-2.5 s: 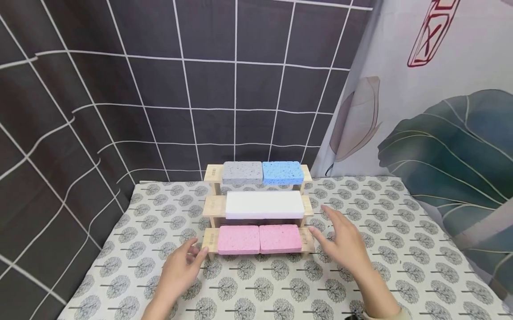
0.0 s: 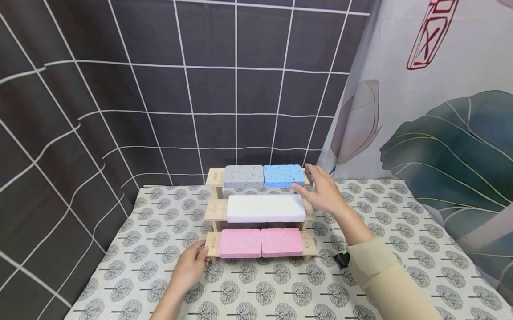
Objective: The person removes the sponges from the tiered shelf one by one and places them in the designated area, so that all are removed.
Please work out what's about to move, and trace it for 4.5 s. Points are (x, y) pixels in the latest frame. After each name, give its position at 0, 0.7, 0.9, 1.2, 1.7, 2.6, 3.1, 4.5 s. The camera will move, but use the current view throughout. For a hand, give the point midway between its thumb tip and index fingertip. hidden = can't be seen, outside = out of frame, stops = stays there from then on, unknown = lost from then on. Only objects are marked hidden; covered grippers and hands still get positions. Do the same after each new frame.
blue sponge: (284, 176) (284, 176) (284, 175) (284, 175) (290, 174) (299, 176) (307, 177) (324, 181)
right hand: (303, 174) (298, 172) (297, 172) (296, 173) (302, 173) (311, 175) (319, 176) (337, 180)

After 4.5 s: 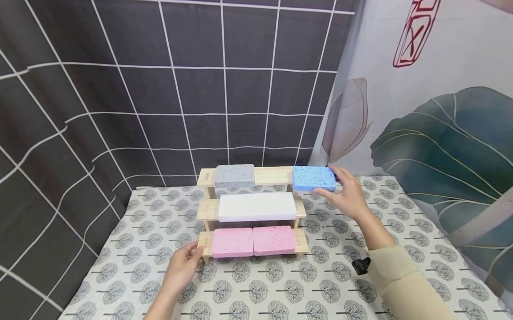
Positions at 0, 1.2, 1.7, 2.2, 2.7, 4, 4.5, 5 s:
blue sponge: (314, 179) (324, 179) (328, 179) (330, 185) (327, 193) (319, 209) (318, 212) (318, 213)
right hand: (327, 178) (338, 180) (342, 180) (343, 185) (339, 192) (328, 206) stops

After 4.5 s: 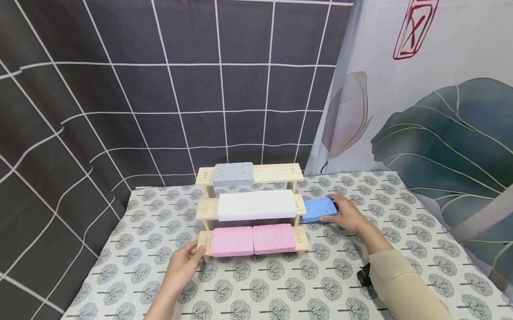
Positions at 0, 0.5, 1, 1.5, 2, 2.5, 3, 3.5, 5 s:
right hand: (328, 207) (328, 206) (333, 195) (333, 184) (324, 175) (310, 169) (293, 168) (278, 166) (252, 170)

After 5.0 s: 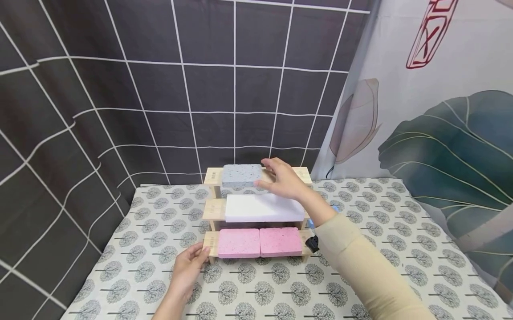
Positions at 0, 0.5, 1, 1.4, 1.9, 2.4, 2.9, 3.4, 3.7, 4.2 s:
gray sponge: (242, 175) (243, 175) (244, 174) (249, 173) (256, 176) (265, 177) (276, 179) (283, 179) (287, 179) (294, 179)
right hand: (261, 172) (255, 173) (255, 173) (259, 172) (266, 175) (276, 176) (287, 178) (295, 178) (299, 178) (306, 177)

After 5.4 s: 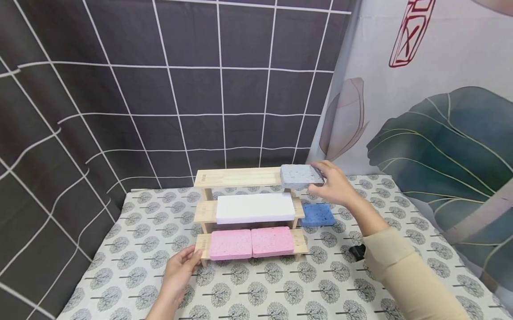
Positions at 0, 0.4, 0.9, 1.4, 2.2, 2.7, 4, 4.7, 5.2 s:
gray sponge: (302, 176) (309, 177) (317, 178) (322, 178) (336, 187) (340, 192) (347, 205) (353, 213) (354, 216)
right hand: (315, 175) (321, 175) (329, 176) (335, 176) (347, 186) (350, 193) (359, 203) (364, 211) (362, 205)

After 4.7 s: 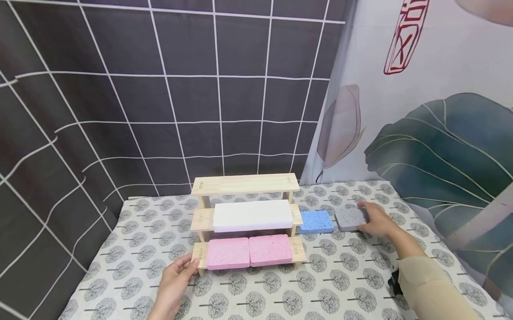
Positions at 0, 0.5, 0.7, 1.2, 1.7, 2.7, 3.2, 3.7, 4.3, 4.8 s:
white sponge: (273, 214) (273, 214) (273, 214) (273, 214) (273, 214) (273, 215) (274, 214) (278, 212) (285, 211) (293, 212)
right hand: (364, 217) (361, 211) (352, 199) (311, 203) (292, 211) (282, 212) (282, 213) (286, 212) (295, 211) (303, 213)

